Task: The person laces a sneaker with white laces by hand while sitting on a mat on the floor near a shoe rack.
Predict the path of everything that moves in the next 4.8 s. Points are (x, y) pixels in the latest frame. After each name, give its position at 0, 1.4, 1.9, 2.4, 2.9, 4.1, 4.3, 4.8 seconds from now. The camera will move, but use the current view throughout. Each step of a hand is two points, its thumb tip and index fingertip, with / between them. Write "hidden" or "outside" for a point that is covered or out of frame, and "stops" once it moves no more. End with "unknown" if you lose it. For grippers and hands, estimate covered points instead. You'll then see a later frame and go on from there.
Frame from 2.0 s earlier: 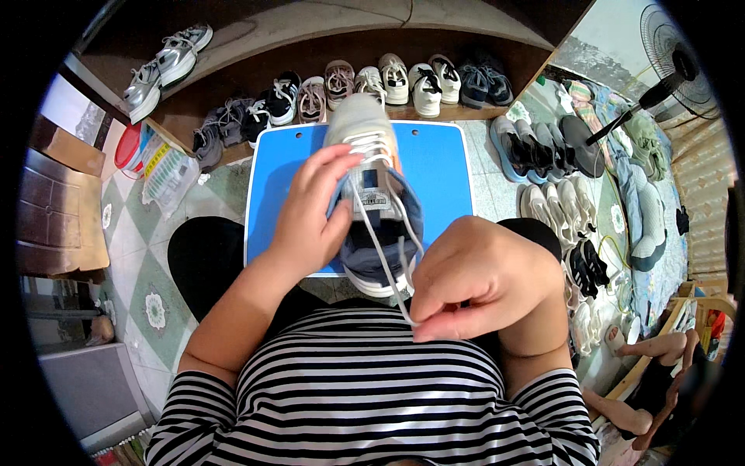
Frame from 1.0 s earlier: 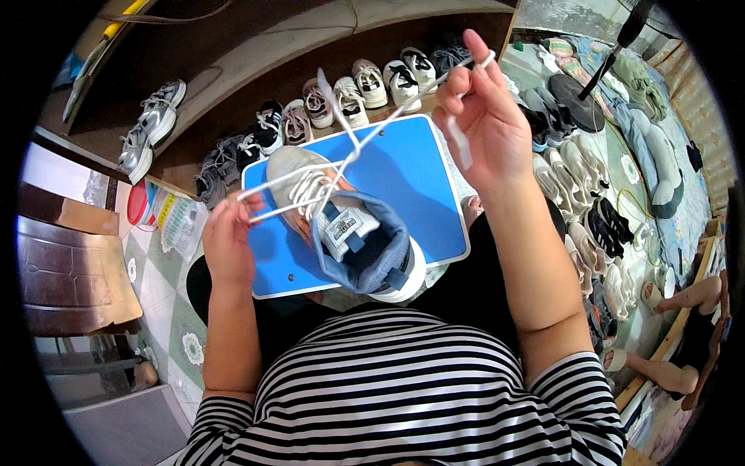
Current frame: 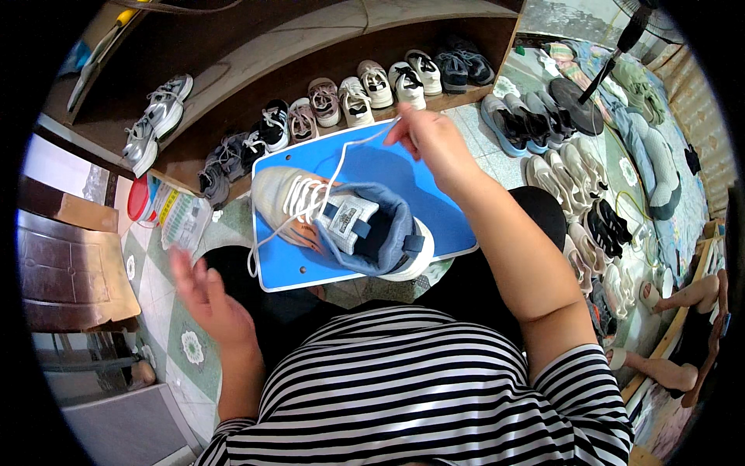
cream sneaker with blue lining: (340, 221) (368, 237) (368, 238) (367, 237) (367, 237) (367, 240) (369, 239) (358, 233)
white shoelace: (312, 203) (358, 200) (355, 200) (353, 199) (348, 195) (353, 201) (356, 199) (346, 194)
left hand: (210, 264)/(191, 245) (371, 256)/(364, 222) (374, 255)/(365, 222) (377, 254)/(365, 223) (374, 254)/(362, 225) (365, 249)/(358, 228) (367, 239)/(363, 225) (347, 228)/(343, 225)
right hand: (399, 107)/(389, 144) (368, 181)/(368, 189) (373, 194)/(373, 181) (371, 196)/(371, 182) (355, 201)/(359, 199) (373, 223)/(382, 211) (370, 223)/(382, 214) (385, 225)/(394, 209)

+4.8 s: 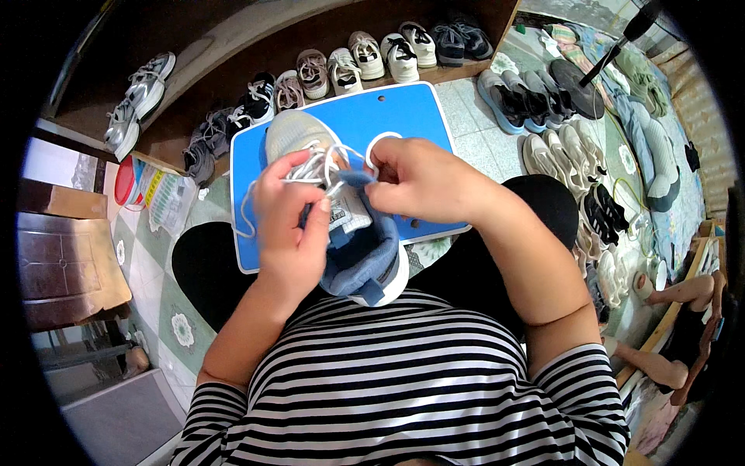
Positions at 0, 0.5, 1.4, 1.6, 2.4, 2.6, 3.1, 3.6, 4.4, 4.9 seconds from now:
cream sneaker with blue lining: (339, 210) (337, 208) (335, 208) (335, 206) (353, 182) (351, 183) (332, 176) stops
white shoelace: (324, 168) (325, 162) (315, 172) (310, 176) (340, 145) (336, 145) (305, 154) (309, 144) (268, 155) (303, 151)
left hand: (325, 206)/(320, 202) (322, 194)/(319, 194) (328, 204)/(313, 206) (338, 234)/(328, 232) (236, 211)/(233, 204) (242, 206)/(241, 204) (277, 169)/(280, 157) (307, 180)/(300, 167) (241, 163)/(243, 148) (306, 167)/(300, 158)
right hand: (366, 202)/(379, 184) (368, 190)/(372, 172) (364, 186)/(373, 174) (363, 183)/(368, 167) (389, 167)/(386, 145) (380, 168)/(386, 141) (327, 216)/(325, 196) (317, 180)/(323, 167) (339, 159)/(344, 156) (354, 175)/(337, 165)

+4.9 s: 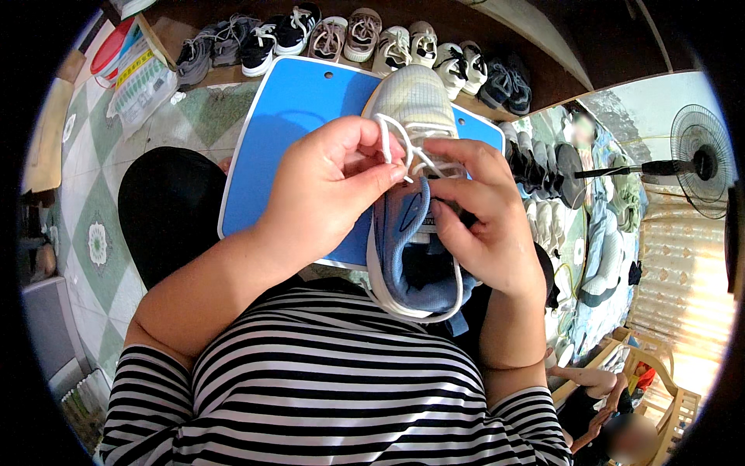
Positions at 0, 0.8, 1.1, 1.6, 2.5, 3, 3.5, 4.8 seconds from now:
cream sneaker with blue lining: (417, 196) (417, 198) (419, 200) (424, 202) (418, 188) (433, 202) stops
white shoelace: (410, 151) (410, 150) (447, 166) (444, 171) (478, 189) (530, 217) (509, 199) (446, 157)
left hand: (402, 171)/(400, 156) (416, 231)/(413, 177) (372, 193)/(391, 154) (371, 194)/(401, 160) (362, 190)/(398, 180) (423, 203)/(420, 191) unknown
right hand: (442, 208)/(432, 188) (423, 203)/(423, 191) (515, 189)/(494, 196) (493, 187)/(505, 196) (511, 459)/(510, 433) (575, 238)/(566, 216) (612, 174)/(607, 155) (456, 182)/(450, 169)

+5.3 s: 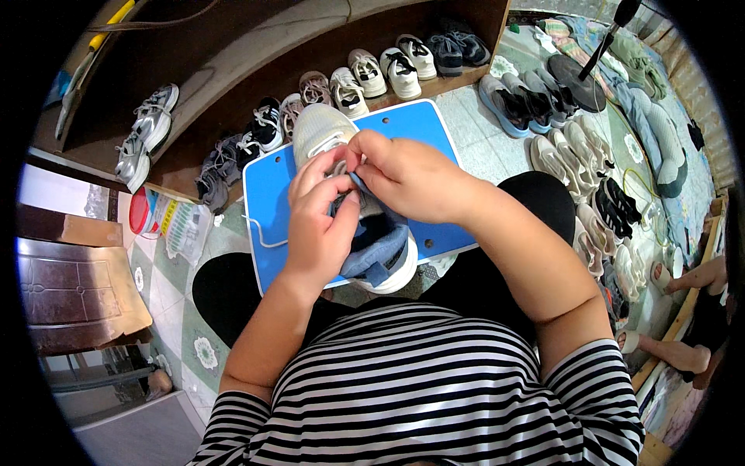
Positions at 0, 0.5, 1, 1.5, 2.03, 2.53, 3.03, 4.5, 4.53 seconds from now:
cream sneaker with blue lining: (356, 202) (355, 202) (353, 201) (349, 203) (346, 202) (343, 206) (337, 207) (329, 212) (329, 211)
white shoelace: (339, 167) (339, 165) (335, 167) (332, 173) (331, 172) (329, 174) (336, 173) (319, 177) (320, 176)
left hand: (359, 196)/(352, 191) (356, 192)/(350, 191) (331, 195)/(315, 186) (312, 198)/(307, 185) (345, 293)/(341, 293) (276, 231)/(276, 239) (261, 214)/(258, 218) (324, 213)/(323, 204) (323, 212)/(322, 203)
right hand: (358, 176)/(358, 163) (366, 171)/(384, 160) (375, 190)/(395, 187) (372, 192)/(391, 190) (377, 185)/(392, 190) (379, 190)/(398, 190) (369, 178)/(391, 171) (350, 219)/(340, 204) (349, 218)/(339, 205)

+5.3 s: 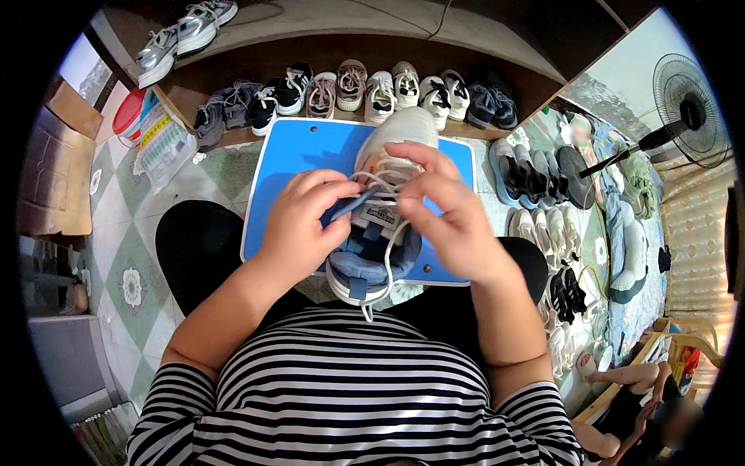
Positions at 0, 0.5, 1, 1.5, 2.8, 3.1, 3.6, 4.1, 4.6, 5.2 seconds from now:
cream sneaker with blue lining: (380, 210) (383, 208) (385, 200) (394, 198) (388, 217) stops
white shoelace: (382, 185) (397, 186) (419, 196) (407, 184) (411, 200) (415, 204) (385, 200) (386, 181) (383, 194) (379, 196)
left hand: (342, 217)/(354, 187) (343, 216)/(360, 184) (336, 210)/(354, 168) (389, 220)/(382, 215) (240, 114)/(253, 170) (300, 141)/(293, 180) (335, 225)/(329, 225) (355, 178)/(366, 175) (374, 206)/(375, 187) (369, 202)/(362, 201)
right hand: (401, 209)/(405, 204) (455, 174)/(457, 183) (445, 387)/(449, 372) (413, 355)/(417, 342) (465, 203)/(452, 209) (544, 158)/(530, 187) (431, 216)/(438, 209) (411, 176)/(396, 177) (395, 198)/(385, 200) (386, 191)/(382, 198)

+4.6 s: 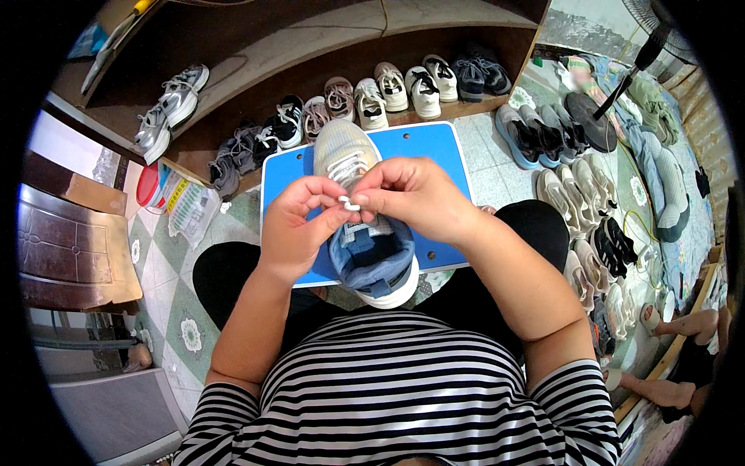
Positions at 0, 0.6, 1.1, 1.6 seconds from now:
left hand: (346, 210)/(342, 192) (342, 207)/(329, 209) (337, 194)/(325, 191) (310, 206)/(306, 208)
right hand: (356, 197)/(352, 201) (355, 193)/(357, 199) (361, 223)/(362, 198) (397, 209)/(408, 203)

